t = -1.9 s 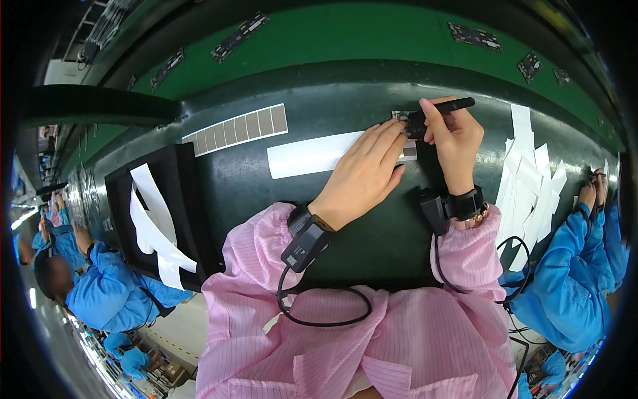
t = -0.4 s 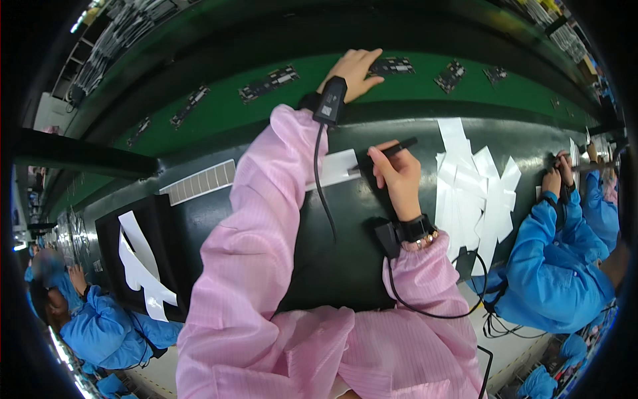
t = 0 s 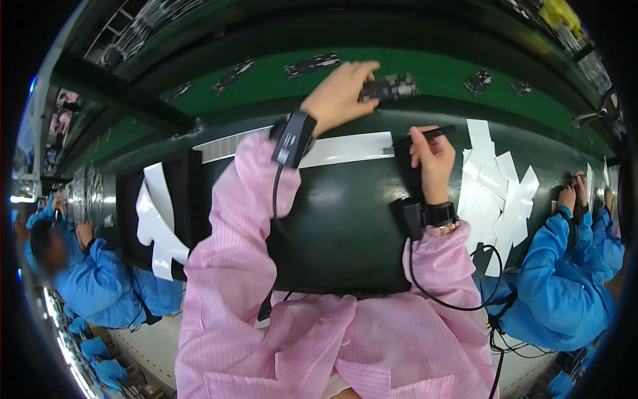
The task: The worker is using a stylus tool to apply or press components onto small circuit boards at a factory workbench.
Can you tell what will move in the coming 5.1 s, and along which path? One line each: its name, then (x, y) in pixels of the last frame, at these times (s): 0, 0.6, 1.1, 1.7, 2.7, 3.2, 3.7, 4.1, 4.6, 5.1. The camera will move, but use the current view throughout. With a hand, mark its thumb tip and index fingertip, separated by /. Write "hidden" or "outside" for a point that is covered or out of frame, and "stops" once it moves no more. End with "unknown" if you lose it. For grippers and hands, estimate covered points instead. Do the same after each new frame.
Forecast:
black tweezers: (427, 136) (433, 143) (429, 139) (420, 150) (415, 149) (410, 152) (406, 152) (403, 153) (401, 153) (411, 130)
small black circuit board: (389, 89) (396, 132) (382, 135) stops
left hand: (374, 102)/(377, 67) (378, 158)/(378, 127) (371, 182)/(373, 154) (375, 198)/(375, 169) (374, 204)/(375, 173) (373, 207)/(372, 174) (371, 203)/(376, 173) (371, 204)/(375, 173) (372, 203)/(377, 172) (376, 199)/(376, 169)
right hand: (412, 132)/(412, 132) (420, 136)/(418, 140) (417, 133)/(415, 134) (405, 148)/(407, 145) (399, 148)/(402, 143) (389, 150)/(392, 149) (387, 152)/(389, 150) (385, 154)/(388, 151) (384, 154)/(387, 151) (399, 127)/(398, 129)

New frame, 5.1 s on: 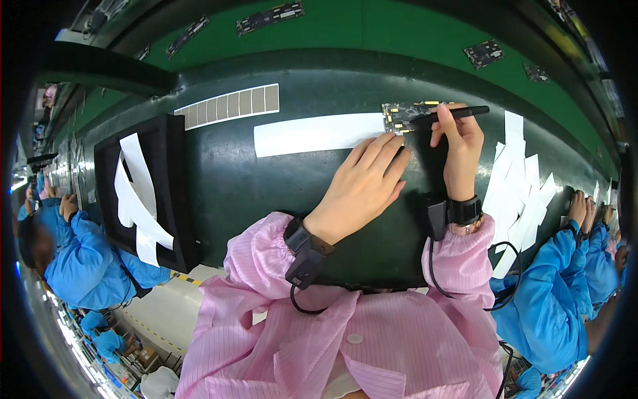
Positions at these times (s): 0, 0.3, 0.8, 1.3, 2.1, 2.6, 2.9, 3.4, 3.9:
black tweezers: (453, 114) (450, 115) (447, 109) (445, 109) (439, 132) (437, 130) (447, 102) (440, 95) (441, 95)
left hand: (398, 185)/(405, 151) (395, 183)/(398, 145) (399, 179)/(401, 139) unknown
right hand: (440, 107)/(436, 108) (436, 109)/(433, 109) (430, 102)/(428, 107) (429, 103)/(426, 107) (418, 129)/(421, 126) (417, 127)/(418, 126) (432, 94)/(430, 99) (425, 89)/(423, 94) (426, 88)/(425, 93)

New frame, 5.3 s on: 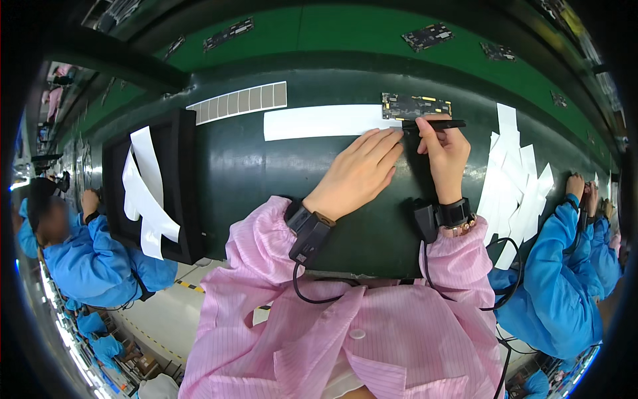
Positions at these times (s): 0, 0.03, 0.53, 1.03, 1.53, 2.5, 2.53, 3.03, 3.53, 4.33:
black tweezers: (435, 124) (435, 123) (434, 123) (436, 125) (465, 127) (469, 122) (470, 122) (474, 123) (484, 128) (457, 106)
small black circuit board: (417, 107) (417, 107) (417, 107) (417, 107) (417, 107) (302, 11) (304, 12) (292, 15) stops
small black circuit board: (427, 37) (427, 37) (427, 37) (427, 37) (427, 37) (427, 37) (427, 37) (406, 25) (404, 89) (403, 90)
white sticker backing strip: (333, 121) (333, 121) (333, 121) (333, 121) (333, 121) (333, 121) (333, 121) (333, 121) (340, 140) (364, 137)
left hand: (390, 171)/(400, 145) (391, 170)/(401, 144) (391, 170)/(400, 147) (390, 172)/(399, 146) (390, 172)/(401, 147) (328, 21)/(316, 1) (333, 22)/(322, 1) (396, 38)/(391, 15) (401, 155)/(399, 112) (398, 155)/(394, 111)
right hand: (418, 122)/(420, 120) (418, 122)/(420, 119) (417, 122)/(419, 119) (419, 122)/(419, 122) (454, 119)/(451, 121) (469, 114)/(463, 116) (469, 115)/(463, 116) (472, 114)/(466, 115) (485, 118)/(477, 119) (451, 97)/(445, 100)

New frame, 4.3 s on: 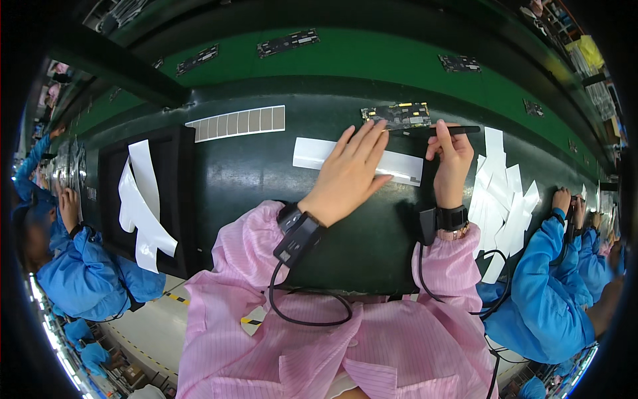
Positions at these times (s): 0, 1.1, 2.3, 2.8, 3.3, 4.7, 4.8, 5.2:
black tweezers: (447, 131) (438, 126) (421, 124) (461, 160) (453, 172) (438, 130) (435, 132) (426, 136)
small black circuit board: (396, 116) (399, 132) stops
left hand: (389, 178)/(387, 136) (379, 174)/(371, 136) (380, 191)/(383, 157) (385, 191)/(389, 153) (382, 187)/(400, 160) (379, 155)/(381, 134) (380, 154)/(385, 131) (386, 151)/(390, 140)
right hand: (441, 123)/(435, 125) (432, 118)/(426, 124) (405, 118)/(404, 125) (446, 151)/(446, 152) (441, 167)/(442, 167) (443, 118)/(433, 125) (443, 120)/(432, 131) (434, 123)/(424, 136)

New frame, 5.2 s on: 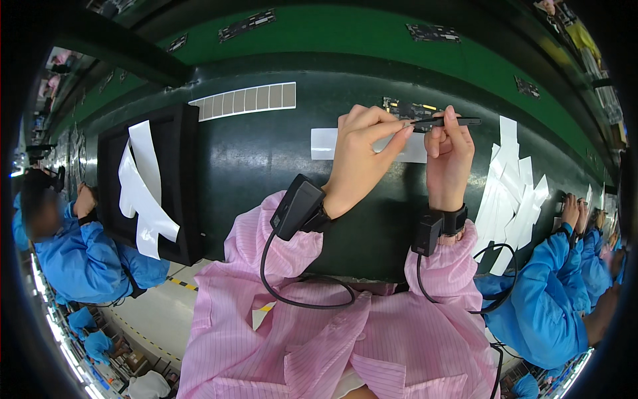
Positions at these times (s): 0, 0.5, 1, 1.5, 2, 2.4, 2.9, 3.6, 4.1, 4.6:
black tweezers: (445, 121) (455, 110) (438, 101) (436, 100) (437, 101) (435, 101) (456, 121) (423, 136) (425, 136) (452, 130)
small black circuit board: (416, 115) (416, 115) (416, 115) (416, 115) (416, 115) (416, 115) (420, 117) (304, 20) (296, 14) (296, 14)
small black circuit board: (433, 33) (433, 33) (433, 33) (433, 33) (433, 33) (433, 33) (433, 33) (433, 33) (417, 39) (411, 121)
left hand: (403, 134)/(407, 123) (396, 150)/(404, 128) (390, 159)/(400, 128) (389, 158)/(399, 126) (389, 155)/(399, 124) (390, 151)/(397, 120) (404, 132)/(416, 93) (360, 33)/outside (400, 57)/(388, 8) (404, 130)/(405, 98)
right hand: (453, 108)/(442, 120) (454, 97)/(445, 106) (428, 91)/(425, 102) (424, 90)/(422, 103) (426, 90)/(421, 99) (422, 91)/(418, 100) (449, 111)/(444, 116) (414, 131)/(412, 140) (417, 128)/(415, 137) (455, 122)/(442, 122)

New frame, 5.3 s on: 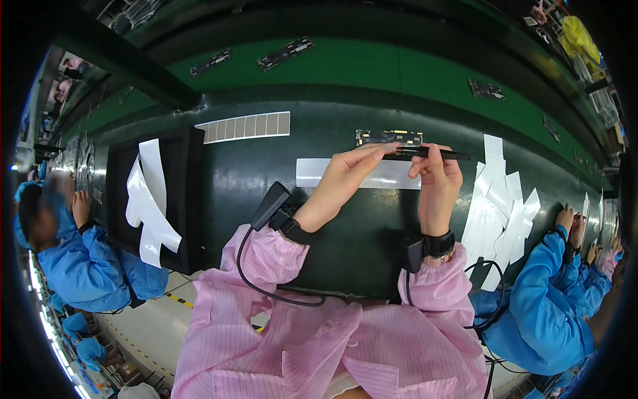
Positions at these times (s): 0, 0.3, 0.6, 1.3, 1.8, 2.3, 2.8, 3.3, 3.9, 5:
black tweezers: (433, 153) (434, 154) (432, 155) (409, 122) (406, 122) (407, 126) (425, 137) (419, 150) (414, 151) (404, 125)
left hand: (380, 153)/(396, 147) (384, 155)/(399, 148) (374, 152)/(389, 144) (363, 177)/(370, 146) (364, 176)/(368, 146) (373, 174)/(371, 136) (367, 153)/(365, 126) (371, 164)/(374, 153) (371, 165)/(374, 154) (361, 184)/(367, 164)
right hand: (435, 148)/(426, 145) (436, 148)/(427, 147) (439, 148)/(431, 148) (397, 114)/(398, 126) (394, 114)/(395, 129) (395, 118)/(395, 128) (421, 132)/(417, 131) (412, 146)/(407, 143) (407, 148)/(402, 143) (391, 122)/(393, 131)

